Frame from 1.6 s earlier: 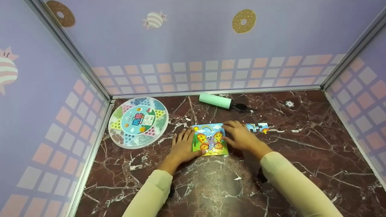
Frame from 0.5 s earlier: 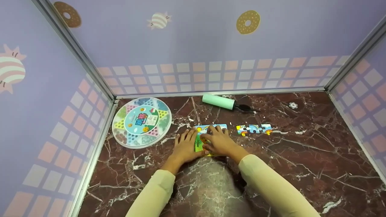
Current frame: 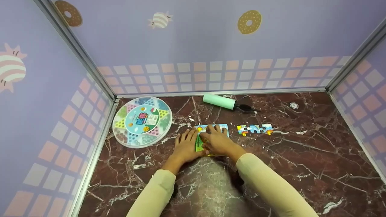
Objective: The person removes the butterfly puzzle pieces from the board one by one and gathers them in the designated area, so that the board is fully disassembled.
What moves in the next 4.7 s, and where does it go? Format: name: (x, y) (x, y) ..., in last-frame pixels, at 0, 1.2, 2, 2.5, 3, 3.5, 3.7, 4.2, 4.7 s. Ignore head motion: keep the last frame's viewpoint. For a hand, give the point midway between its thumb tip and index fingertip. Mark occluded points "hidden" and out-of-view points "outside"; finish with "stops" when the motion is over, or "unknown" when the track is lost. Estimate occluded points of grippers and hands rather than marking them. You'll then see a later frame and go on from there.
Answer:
green and yellow wing puzzle piece: (201, 140) (201, 140) (201, 140) (205, 139) (216, 139) (226, 138) (233, 138) (242, 139) (243, 139)
right hand: (199, 139) (198, 137) (201, 137) (209, 138) (217, 139) (227, 139) (232, 139) (241, 139) (242, 140)

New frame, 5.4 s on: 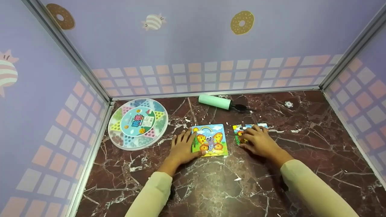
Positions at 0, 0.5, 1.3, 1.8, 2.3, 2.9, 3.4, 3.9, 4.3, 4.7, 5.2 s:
right hand: (237, 141) (237, 139) (224, 134) (212, 137) (207, 138) (204, 138) stops

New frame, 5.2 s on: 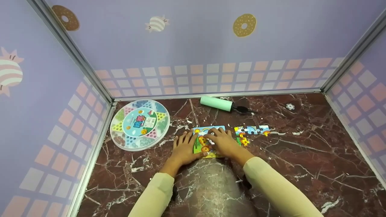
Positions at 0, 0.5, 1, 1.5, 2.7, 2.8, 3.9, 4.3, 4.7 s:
purple butterfly body puzzle piece: (210, 142) (211, 142) (210, 142) (211, 142) (214, 142) (215, 142) (229, 140) (233, 139) (238, 138)
right hand: (203, 139) (203, 139) (203, 140) (203, 140) (210, 142) (211, 141) (224, 140) (230, 141) (236, 140)

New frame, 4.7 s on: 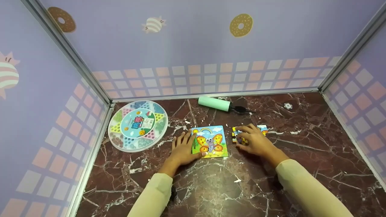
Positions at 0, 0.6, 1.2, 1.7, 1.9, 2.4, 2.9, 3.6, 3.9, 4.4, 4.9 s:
purple butterfly body puzzle piece: (236, 138) (247, 139) (252, 139) stops
right hand: (234, 140) (242, 138) (250, 140) stops

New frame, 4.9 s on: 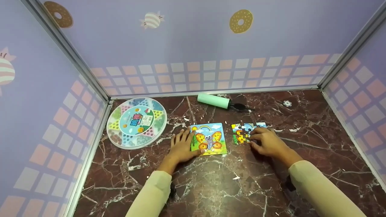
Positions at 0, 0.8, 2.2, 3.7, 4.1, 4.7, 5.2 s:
right hand: (247, 139) (234, 135) (214, 136) stops

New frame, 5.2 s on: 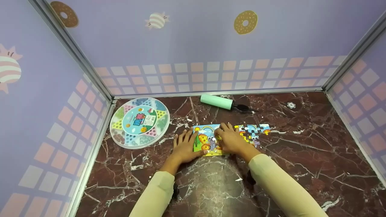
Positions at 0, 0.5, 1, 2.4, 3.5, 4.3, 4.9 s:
yellow spotted wing puzzle piece: (219, 138) (219, 138) (219, 138) (220, 139) (223, 138) (231, 137) (239, 139)
right hand: (214, 138) (213, 138) (213, 138) (215, 138) (220, 137) (230, 139) (238, 138)

